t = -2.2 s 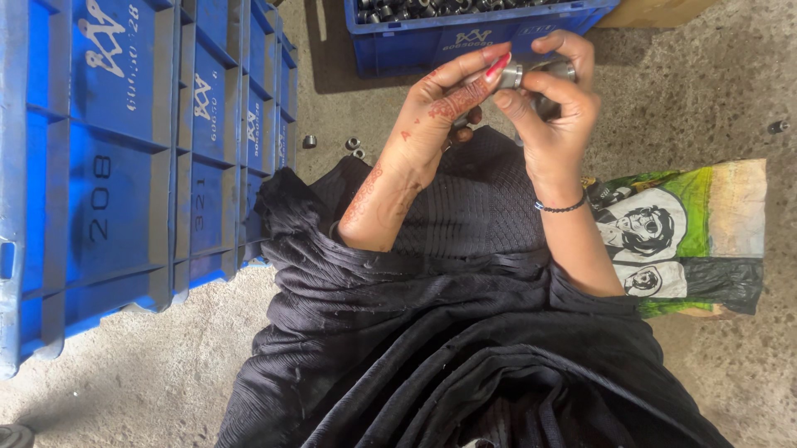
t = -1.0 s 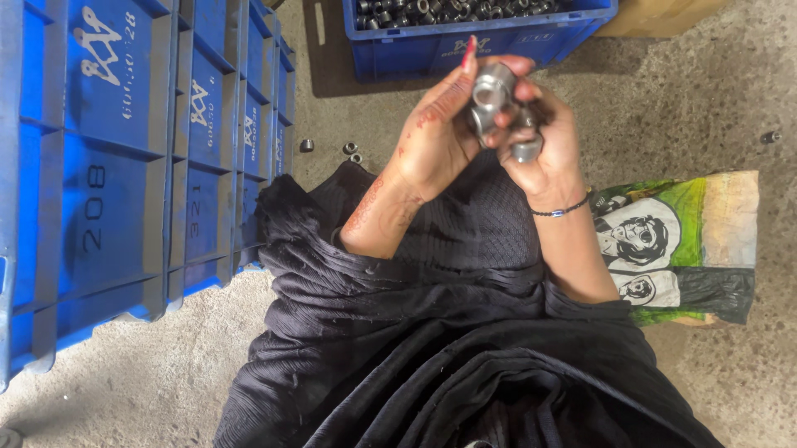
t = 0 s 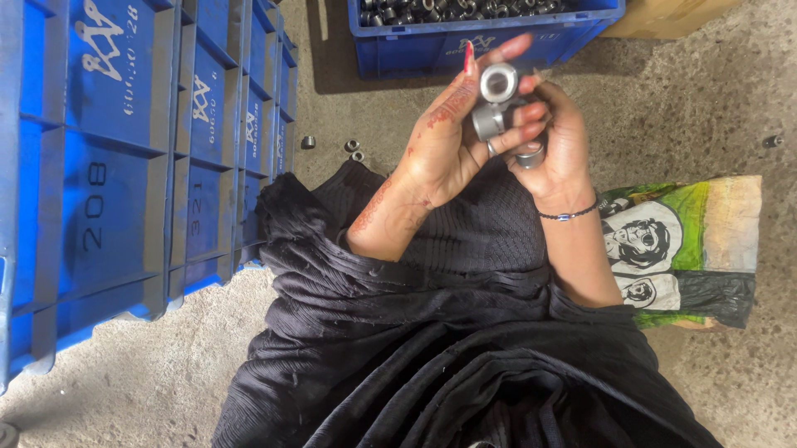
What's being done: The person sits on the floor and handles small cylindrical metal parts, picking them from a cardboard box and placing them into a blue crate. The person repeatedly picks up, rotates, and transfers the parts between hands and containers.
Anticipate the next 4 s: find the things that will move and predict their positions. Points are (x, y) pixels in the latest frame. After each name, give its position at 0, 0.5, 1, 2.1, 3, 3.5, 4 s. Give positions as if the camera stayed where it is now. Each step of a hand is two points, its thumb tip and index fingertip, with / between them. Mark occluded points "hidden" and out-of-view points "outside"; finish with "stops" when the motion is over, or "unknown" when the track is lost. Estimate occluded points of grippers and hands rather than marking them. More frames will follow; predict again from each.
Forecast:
handful of cylindrical metal parts: (504, 115) (498, 112) (551, 85) (567, 116) outside hidden hidden
left hand: (464, 62)/(520, 49) (452, 59)/(470, 40) (567, 109)/(583, 79) (438, 80)/(458, 76) (447, 78)/(456, 80) (446, 59)/(472, 85) (456, 72)/(468, 68)
right hand: (540, 71)/(529, 89) (534, 79)/(515, 86) (576, 78)/(528, 71) (600, 88)/(588, 85) outside outside (543, 56)/(529, 4)

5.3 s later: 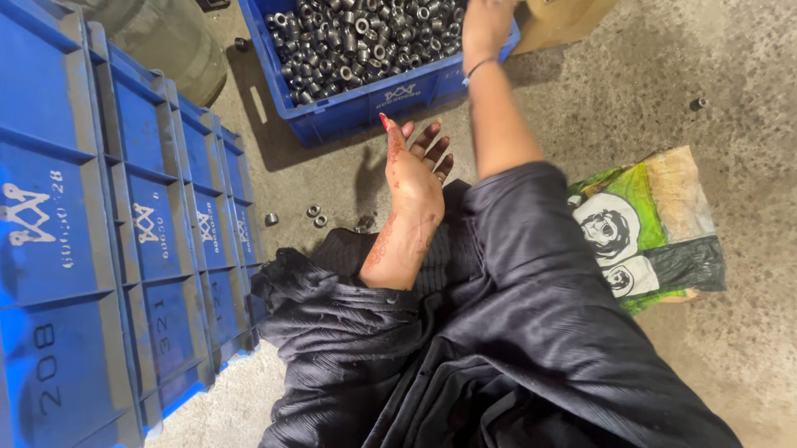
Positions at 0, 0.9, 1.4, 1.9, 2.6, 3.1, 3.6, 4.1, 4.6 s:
left hand: (389, 126)/(411, 125) (508, 165)/(505, 173) (515, 159)/(506, 136) (439, 125)/(458, 128) (397, 132)/(415, 140) (427, 139)/(405, 137) (511, 184)/(496, 181) (510, 180)/(500, 189) (518, 173)/(519, 174)
right hand: outside (557, 34)/(548, 52) (560, 28)/(521, 17) (582, 39)/(552, 7) (592, 45)/(567, 21) (502, 29)/(510, 37) (534, 15)/(561, 44) (523, 26)/(541, 38) (511, 22)/(535, 29)

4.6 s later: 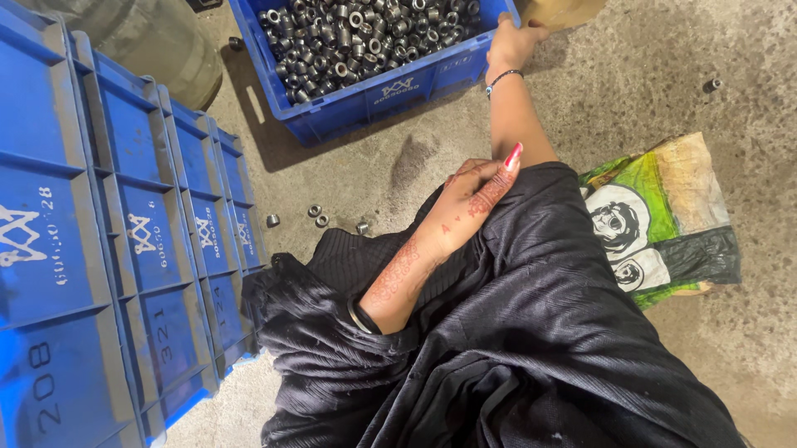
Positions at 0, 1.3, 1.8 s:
left hand: (513, 172)/(516, 171) (287, 139)/(299, 123) (299, 135)/(305, 115)
right hand: (506, 14)/(532, 20) (481, 6)/(506, 6) (475, 13)/(500, 15)

